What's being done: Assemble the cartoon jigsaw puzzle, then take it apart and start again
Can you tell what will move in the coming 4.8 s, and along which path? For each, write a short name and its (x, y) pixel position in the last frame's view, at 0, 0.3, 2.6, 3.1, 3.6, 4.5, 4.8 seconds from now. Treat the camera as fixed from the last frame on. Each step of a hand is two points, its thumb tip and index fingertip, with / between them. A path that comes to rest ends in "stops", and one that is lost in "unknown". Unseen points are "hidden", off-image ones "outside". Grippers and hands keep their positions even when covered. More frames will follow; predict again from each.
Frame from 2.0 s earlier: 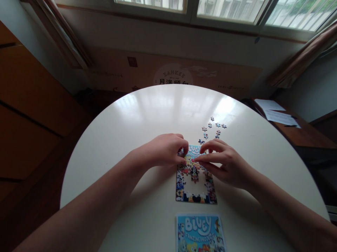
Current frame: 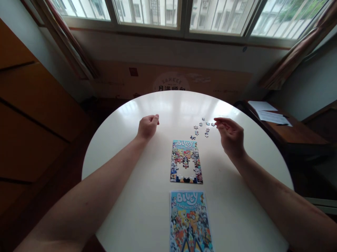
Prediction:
small colorful jigsaw piece: (207, 130) (207, 130) (207, 130) (207, 130) (207, 130) (210, 128) (216, 131)
left hand: (158, 116)/(158, 126) (152, 116)/(156, 121) (161, 124)/(164, 124) (163, 125)/(167, 127) (171, 134)/(170, 137) (175, 135)/(167, 140) (175, 135)/(168, 140)
right hand: (218, 124)/(214, 121) (220, 122)/(212, 123) (261, 108)/(301, 81) (239, 114)/(231, 112) (212, 130)/(208, 128) (215, 130)/(208, 128) (219, 131)/(216, 130)

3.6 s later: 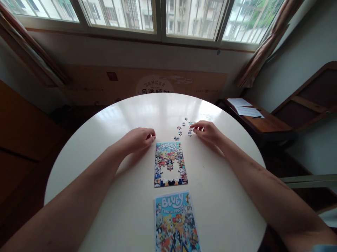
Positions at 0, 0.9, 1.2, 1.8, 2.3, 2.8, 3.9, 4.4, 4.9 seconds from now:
small colorful jigsaw piece: (191, 130) (193, 128) (199, 130) (202, 131) (199, 129) (166, 165) (165, 174) (166, 160) (166, 159)
left hand: (154, 138)/(153, 141) (158, 139)/(151, 144) (158, 138)/(151, 144) (159, 139)/(152, 144) (159, 137)/(151, 143) (161, 156)/(155, 154) (160, 160)/(152, 155) (162, 155)/(151, 154) (163, 164)/(155, 163)
right hand: (194, 129)/(191, 128) (198, 129)/(192, 127) (202, 129)/(199, 128) (204, 132)/(203, 130) (199, 131)/(200, 129) (171, 170)/(167, 166) (173, 177)/(165, 175) (177, 161)/(167, 161) (174, 162)/(171, 161)

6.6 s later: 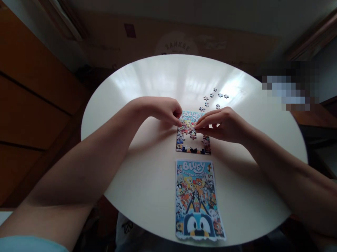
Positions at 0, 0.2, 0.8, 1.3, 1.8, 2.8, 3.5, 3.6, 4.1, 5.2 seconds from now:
small colorful jigsaw piece: (193, 130) (193, 129) (189, 132) (185, 134) (185, 135) hidden hidden hidden hidden hidden
left hand: (179, 126)/(172, 124) (179, 127)/(172, 125) (178, 129)/(172, 126) (179, 130)/(172, 126) (185, 132)/(172, 127) (185, 109)/(168, 111) (171, 89)/(170, 98) (166, 90)/(170, 94) (163, 88)/(162, 90) (151, 84)/(154, 81)
right hand: (198, 131)/(196, 132) (198, 132)/(196, 133) (194, 135)/(192, 135) (191, 137)/(188, 138) (192, 138)/(187, 138) (206, 117)/(202, 122) (224, 107)/(228, 113) (225, 105)/(230, 112) (229, 92)/(228, 109) (240, 91)/(242, 79)

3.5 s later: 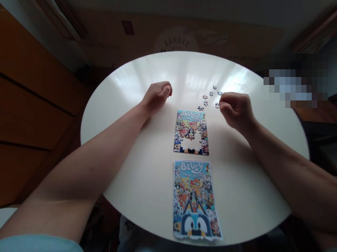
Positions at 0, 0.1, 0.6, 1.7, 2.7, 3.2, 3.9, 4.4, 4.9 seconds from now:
small blue patterned jigsaw piece: (205, 97) (205, 97) (205, 97) (205, 97) (209, 99) (216, 104) (215, 104) (216, 102) (199, 110)
left hand: (168, 92)/(168, 100) (164, 92)/(168, 96) (161, 90)/(160, 93) (149, 87)/(151, 84) (147, 85)/(148, 81) (154, 80)/(155, 83) (152, 79)/(152, 82) (152, 79)/(153, 82) (187, 104)/(187, 107)
right hand: (222, 109)/(226, 115) (223, 107)/(228, 114) (226, 94)/(226, 111) (239, 91)/(241, 79) (214, 99)/(209, 102) (216, 103)/(218, 101) (215, 103)/(218, 101) (217, 102)/(216, 100) (202, 109)/(199, 106)

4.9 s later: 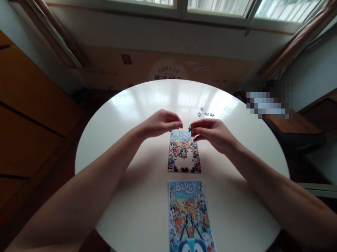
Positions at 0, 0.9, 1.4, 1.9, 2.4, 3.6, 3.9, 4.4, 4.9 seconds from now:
small blue patterned jigsaw piece: (190, 130) (185, 132) (185, 136) (185, 138) (186, 137) stops
left hand: (180, 124)/(180, 127) (183, 135)/(181, 137) (184, 136)/(182, 139) (186, 137)/(182, 140) (187, 138)/(183, 141) (188, 140)/(184, 141) stops
right hand: (193, 129)/(191, 126) (192, 132)/(189, 128) (188, 141)/(187, 139) (186, 145)/(188, 143) (188, 146)/(189, 145) (191, 145)/(190, 144) stops

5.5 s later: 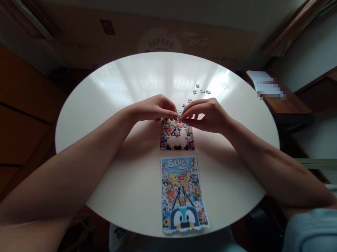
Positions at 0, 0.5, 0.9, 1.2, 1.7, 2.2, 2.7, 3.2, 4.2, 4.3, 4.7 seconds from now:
small blue patterned jigsaw piece: (180, 118) (180, 118) (180, 119) (179, 119) (177, 117) (182, 121) (180, 129) (179, 130) hidden hidden hidden
left hand: (179, 120)/(175, 122) (180, 120)/(176, 122) (179, 119)/(176, 123) (177, 120)/(175, 123) (177, 118)/(175, 122) (176, 124)/(179, 121) (175, 127)/(178, 125) (175, 126)/(178, 125) (175, 119)/(178, 117) (168, 106)/(175, 107) (150, 87)/(161, 86)
right hand: (184, 122)/(182, 122) (184, 123)/(185, 122) (183, 125)/(185, 122) (182, 125)/(184, 122) (182, 122)/(180, 121) (187, 123)/(184, 125) (186, 131)/(183, 132) (187, 131)/(182, 131) (204, 108)/(198, 109) (207, 104)/(202, 105) (215, 98)/(209, 99)

